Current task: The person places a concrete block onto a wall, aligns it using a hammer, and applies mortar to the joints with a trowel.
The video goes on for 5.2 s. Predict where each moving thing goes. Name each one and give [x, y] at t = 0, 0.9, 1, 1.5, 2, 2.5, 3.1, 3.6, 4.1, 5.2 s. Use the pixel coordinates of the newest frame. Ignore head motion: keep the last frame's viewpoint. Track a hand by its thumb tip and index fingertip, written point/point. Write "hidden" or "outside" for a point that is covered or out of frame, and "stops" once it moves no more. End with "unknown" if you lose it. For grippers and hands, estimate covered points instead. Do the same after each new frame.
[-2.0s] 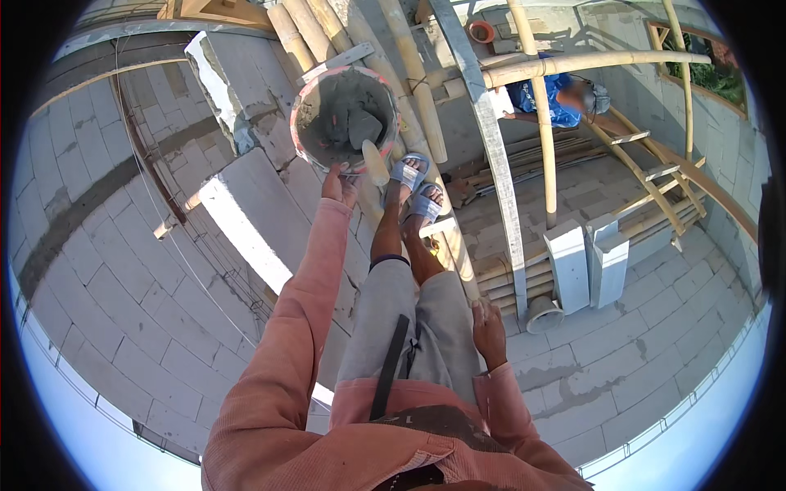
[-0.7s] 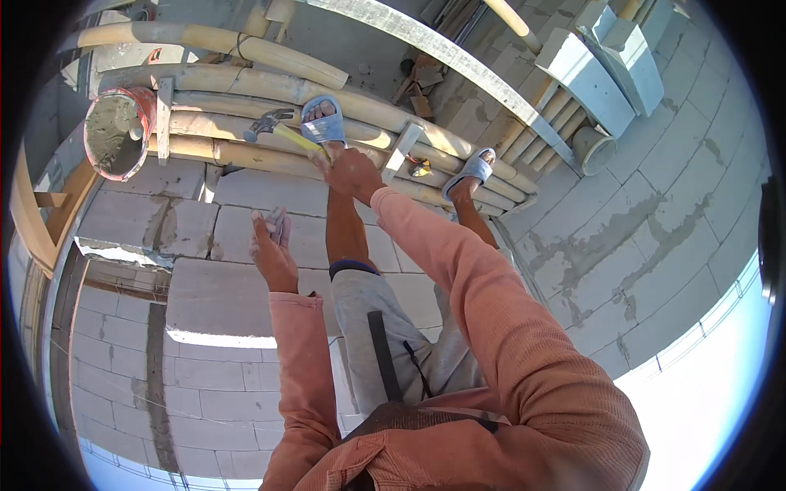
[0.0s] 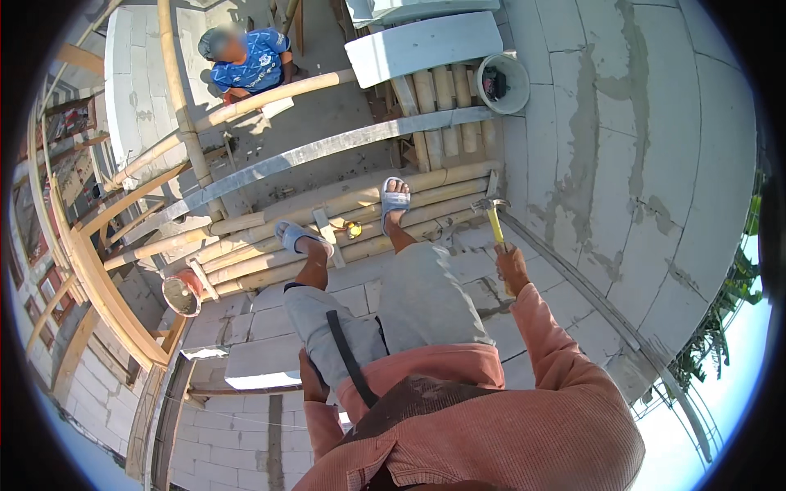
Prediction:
yellow-handled claw hammer: [496, 230] [541, 246] [545, 244] [530, 204] [529, 215] [533, 207] [560, 147] [559, 101] [549, 67] [377, 74]
small metal nail: hidden hidden hidden hidden hidden hidden [480, 22] [446, 28] [411, 38] [411, 53]
left hand: [304, 346]/[320, 337] [312, 264]/[318, 276] [325, 209]/[325, 228] [506, 97]/[502, 96] [500, 91]/[492, 90] [493, 85]/[486, 82] [467, 10]/[462, 12] [352, 22]/[348, 21] [413, 37]/[413, 43] [411, 46]/[414, 43]
right hand: [497, 244]/[498, 253] [535, 256]/[523, 259] [538, 255]/[528, 261] [537, 211]/[535, 223] [539, 208]/[541, 214] [543, 200]/[543, 206] [558, 155]/[561, 165] [553, 113]/[555, 124] [556, 94]/[561, 104] [385, 46]/[377, 50]

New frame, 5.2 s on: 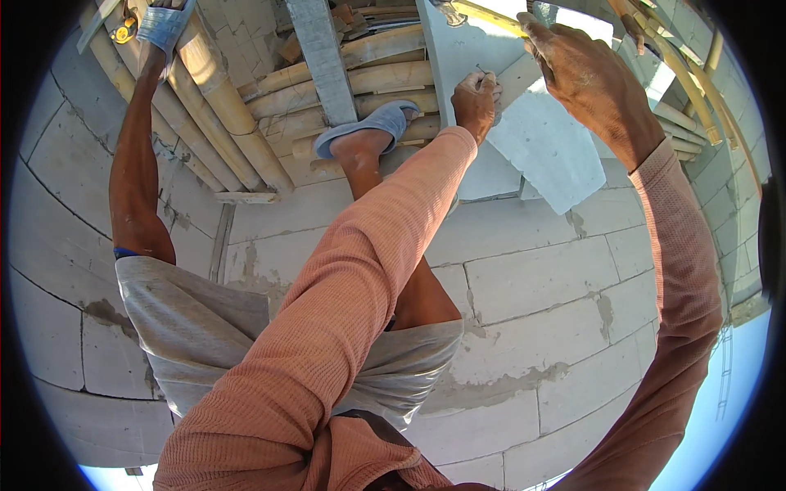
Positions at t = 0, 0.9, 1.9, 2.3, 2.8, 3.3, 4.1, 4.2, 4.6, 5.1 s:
yellow-handled claw hammer: [489, 17] [482, 34] [418, 212] [423, 204] [428, 221] stops
white concrete block: [549, 141] [549, 141] [549, 141] [549, 141] [535, 143] [526, 155] [531, 163] [526, 186] [90, 352] hidden
left hand: [493, 74]/[493, 77] [454, 96]/[450, 89] [315, 107]/[310, 101] [475, 76]/[436, 58] [509, 111]/[469, 73] [528, 102]/[489, 45] [531, 141]/[500, 122] [521, 160]/[481, 143] [62, 343]/[89, 239] unknown
right hand: [545, 57]/[536, 34] [529, 75]/[526, 64] [421, 223]/[420, 232] [434, 213]/[436, 210] [568, 191]/[552, 182] [525, 222]/[499, 214] [527, 251]/[506, 232] [526, 288]/[505, 263] [353, 419]/[306, 364] outside/[345, 404]

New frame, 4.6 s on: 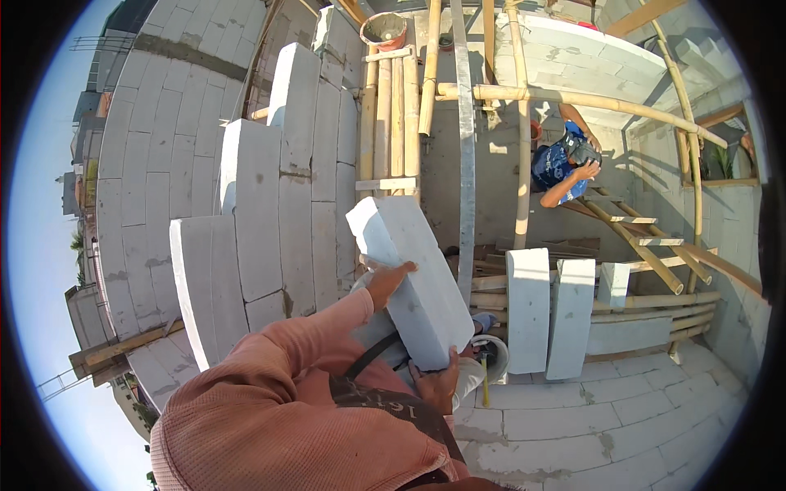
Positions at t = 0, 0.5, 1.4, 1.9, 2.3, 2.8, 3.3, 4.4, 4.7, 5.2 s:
white concrete block: [415, 276] [298, 193] [263, 80] [220, 4] [214, 2] [248, 10] [283, 13] stops
left hand: [415, 267]/[404, 267] [310, 206]/[280, 208] [279, 94]/[247, 105] [213, 4]/[208, 20] [210, 0]/[192, 9] [248, 22]/[238, 6] [282, 28]/[276, 11] [295, 11]/[288, 5] [296, 10]/[291, 7] [301, 9]/[301, 11]
right hand: [455, 350]/[439, 344] [472, 307]/[472, 307] [439, 329]/[447, 327] [453, 219]/[456, 227] [451, 165]/[458, 170] [469, 62]/[481, 82] [446, 27]/[462, 45] [436, 40]/[452, 57] [425, 32]/[435, 41] [300, 22]/[308, 23]

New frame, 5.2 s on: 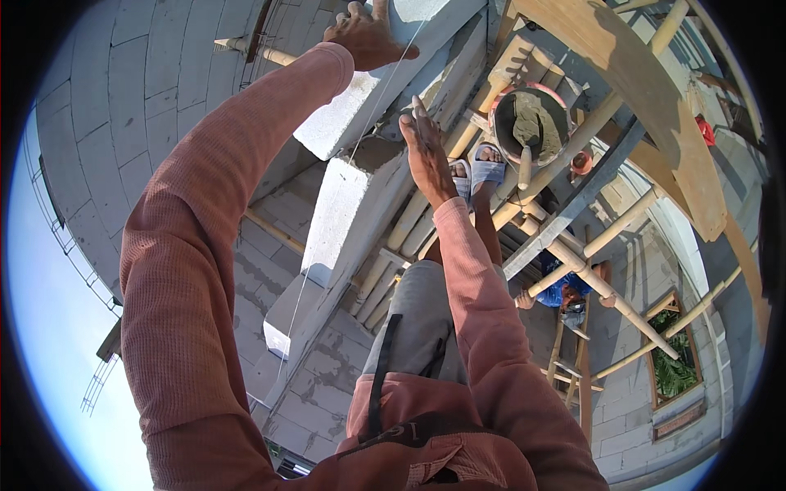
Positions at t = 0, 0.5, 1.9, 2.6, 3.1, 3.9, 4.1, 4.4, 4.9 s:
white concrete block: [375, 76] [348, 103] [372, 120] [379, 87] [374, 104] [375, 110] [372, 100] [395, 64] [422, 64]
left hand: [417, 55]/[412, 33] [418, 46]/[398, 39] [424, 59]/[428, 49] [346, 30]/[351, 36] [358, 59]/[365, 63] [388, 33]/[401, 46] [364, 39]/[381, 50] [371, 101]/[353, 70] [250, 61]/[229, 38]
right hand: [400, 125]/[416, 99] [366, 113]/[392, 83] [401, 117]/[407, 94] [440, 100]/[445, 98] [433, 76]/[426, 81] [450, 82]/[431, 81] [448, 109]/[432, 108] [443, 187]/[423, 177] [438, 331]/[435, 324]

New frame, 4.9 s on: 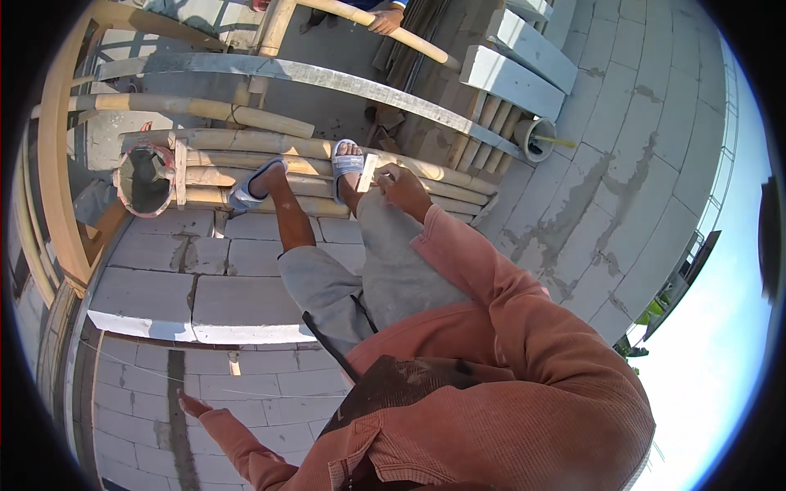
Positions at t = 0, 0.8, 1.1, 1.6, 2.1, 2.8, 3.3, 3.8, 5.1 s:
yellow-handled claw hammer: [555, 141] [555, 141] [555, 141] [549, 140] [543, 139] [560, 174] [518, 201] [407, 140] [166, 296]
left hand: [174, 390]/[174, 398] [338, 320]/[312, 298] [370, 305]/[339, 291] [429, 291]/[395, 294] [440, 295]/[410, 304] [415, 305]/[384, 305] [338, 359]/[323, 346] [235, 456]/[233, 440] [167, 318]/[170, 297]
right hand: [373, 182]/[374, 180] [439, 292]/[436, 286] [468, 271]/[466, 268] [544, 168]/[545, 165] [557, 140]/[558, 138] [548, 181]/[546, 185] [508, 213]/[511, 221] [410, 154]/[402, 143] [169, 303]/[154, 304]

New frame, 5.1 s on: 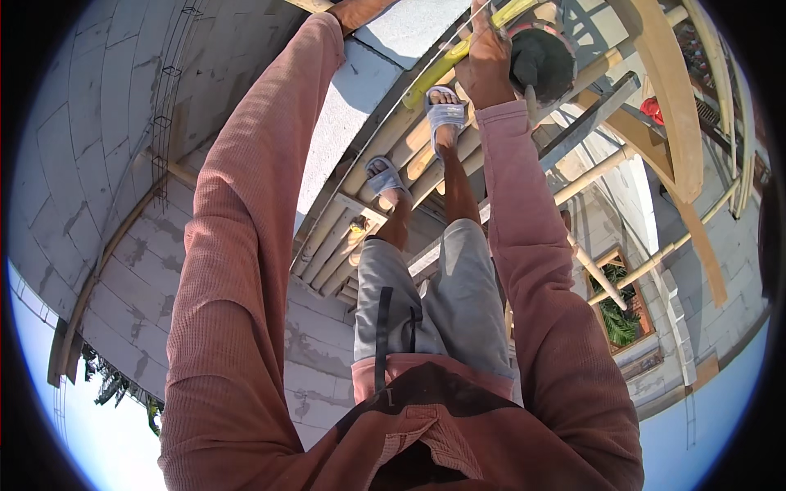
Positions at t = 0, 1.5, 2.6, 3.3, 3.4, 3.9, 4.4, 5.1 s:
yellow-handled claw hammer: [464, 49] outside [443, 171] [455, 176] [466, 178] [464, 131] [446, 126] [453, 81]
left hand: outside outside [375, 35]/[340, 24] [373, 36]/[333, 30] [376, 36]/[339, 29] [376, 38]/[348, 38] [382, 41]/[348, 30] [392, 44]/[363, 34]
right hand: [442, 26]/[463, 2] [526, 1]/outside [441, 141]/[415, 139] [451, 147]/[418, 149] [456, 150]/[424, 151] [444, 96]/[420, 102] [453, 101]/[426, 103] [438, 106]/[452, 107]

